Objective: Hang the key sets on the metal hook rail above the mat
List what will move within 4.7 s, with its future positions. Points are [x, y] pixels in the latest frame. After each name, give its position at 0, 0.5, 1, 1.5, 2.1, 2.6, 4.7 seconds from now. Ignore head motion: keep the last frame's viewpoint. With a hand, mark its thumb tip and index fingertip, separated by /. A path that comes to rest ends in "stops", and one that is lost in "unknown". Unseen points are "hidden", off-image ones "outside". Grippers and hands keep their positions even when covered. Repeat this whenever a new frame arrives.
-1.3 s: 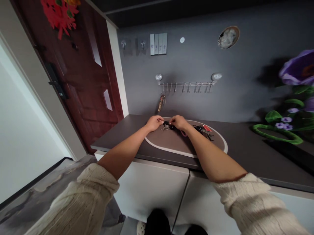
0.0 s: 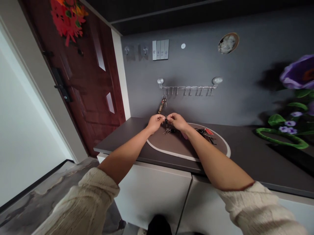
small black-headed key set: [165, 122] [167, 120] [172, 106] [169, 98] [170, 100] stops
bunch of silver keys: [167, 131] [167, 131] [167, 131] [167, 131] [167, 131] [167, 131] [171, 126]
left hand: [165, 118]/[166, 119] [166, 117]/[167, 117] [165, 119]/[165, 121] [165, 120]/[166, 123] [165, 120]/[166, 122] [166, 122]/[166, 123] [171, 120]/[171, 120]
right hand: [168, 118]/[167, 119] [169, 117]/[170, 118] [174, 103]/[174, 103] [171, 96]/[170, 94] [171, 98]/[171, 97] [173, 104]/[173, 102] unknown

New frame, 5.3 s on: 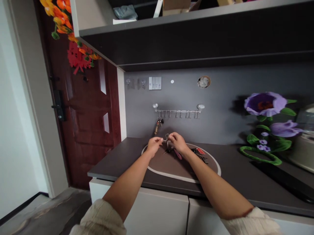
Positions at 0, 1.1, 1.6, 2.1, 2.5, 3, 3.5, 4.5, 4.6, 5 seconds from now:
bunch of silver keys: [167, 142] [165, 121] stops
left hand: [164, 139]/[163, 140] [163, 141]/[164, 144] [163, 141]/[164, 143] [164, 142]/[164, 144] [166, 147]/[167, 146] [167, 150]/[171, 150] [167, 149]/[168, 150] [167, 142]/[166, 143] stops
right hand: [170, 136]/[169, 138] [166, 116]/[164, 118] [168, 119]/[166, 120] [169, 121]/[167, 121] [172, 134]/[170, 135] [172, 147]/[171, 146] [172, 147]/[171, 147] [169, 144]/[169, 144] stops

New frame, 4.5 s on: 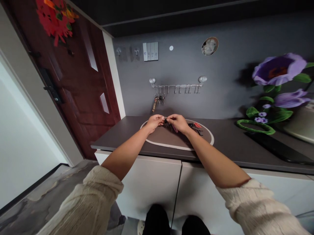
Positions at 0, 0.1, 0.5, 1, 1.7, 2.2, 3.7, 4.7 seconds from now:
key with round black head: [166, 121] [166, 122] [166, 121] [169, 112] [169, 96] stops
left hand: [165, 117]/[164, 118] [165, 117]/[164, 118] [165, 117]/[165, 118] [164, 120]/[165, 121] [165, 121]/[166, 122] [165, 121]/[166, 122] [173, 122]/[173, 123] [169, 119]/[170, 119]
right hand: [167, 119]/[167, 120] [167, 119]/[167, 120] [168, 118]/[168, 119] [171, 110]/[170, 111] [171, 93]/[171, 93] [171, 95]/[171, 95] [178, 120]/[176, 121] [177, 121]/[176, 121]

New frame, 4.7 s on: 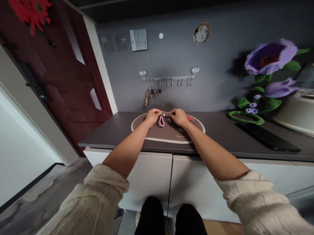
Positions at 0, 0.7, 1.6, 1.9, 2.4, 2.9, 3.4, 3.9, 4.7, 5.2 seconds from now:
keys with pink loop strap: [162, 120] [160, 119] [161, 118] [162, 116] [163, 114] [164, 100] [164, 92] [164, 93] [168, 95] [165, 95]
right hand: [170, 115]/[169, 115] [167, 111]/[166, 109] [166, 110]/[167, 111] [168, 108]/[169, 110] [168, 106]/[169, 108] [169, 92]/[170, 93] [170, 88]/[170, 87] [169, 90]/[169, 88] [172, 94]/[173, 93] [175, 101]/[174, 99]

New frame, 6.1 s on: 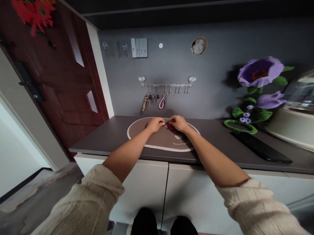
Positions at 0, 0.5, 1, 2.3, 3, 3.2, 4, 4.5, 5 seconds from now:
silver key on ring: [166, 125] [167, 123] [167, 120] [171, 96] stops
left hand: [165, 123]/[165, 125] [165, 120]/[166, 121] [167, 118]/[167, 118] [164, 119]/[166, 121] [164, 119]/[166, 120] [164, 120]/[166, 120] [169, 128]/[172, 128] [169, 127]/[171, 128] [166, 123]/[167, 123]
right hand: [170, 124]/[169, 122] [168, 124]/[168, 122] [168, 118]/[168, 119] [175, 93]/[174, 93] [172, 95]/[172, 94] [172, 96]/[172, 96] [176, 112]/[175, 112] [174, 121]/[173, 121] [173, 121]/[172, 121]

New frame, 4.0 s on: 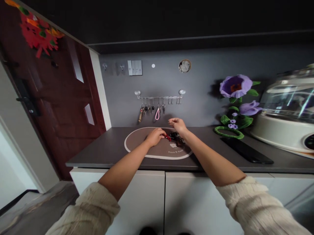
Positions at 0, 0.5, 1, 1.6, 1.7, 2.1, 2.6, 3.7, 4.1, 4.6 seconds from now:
keys with red tag: [168, 137] [167, 137] [165, 135] [161, 132] [160, 133] [161, 133] [164, 131] [169, 109] stops
left hand: [164, 137]/[167, 137] [164, 136]/[166, 137] [161, 132]/[162, 132] [160, 127]/[160, 127] [160, 127]/[160, 127] [161, 127]/[160, 127] [163, 126]/[162, 127] [161, 131]/[163, 133] stops
right hand: [169, 122]/[168, 121] [169, 130]/[167, 130] [168, 130]/[166, 130] [162, 130]/[161, 129] [161, 130]/[161, 130] [162, 129]/[162, 129] [165, 125]/[166, 127] [171, 104]/[171, 104] stops

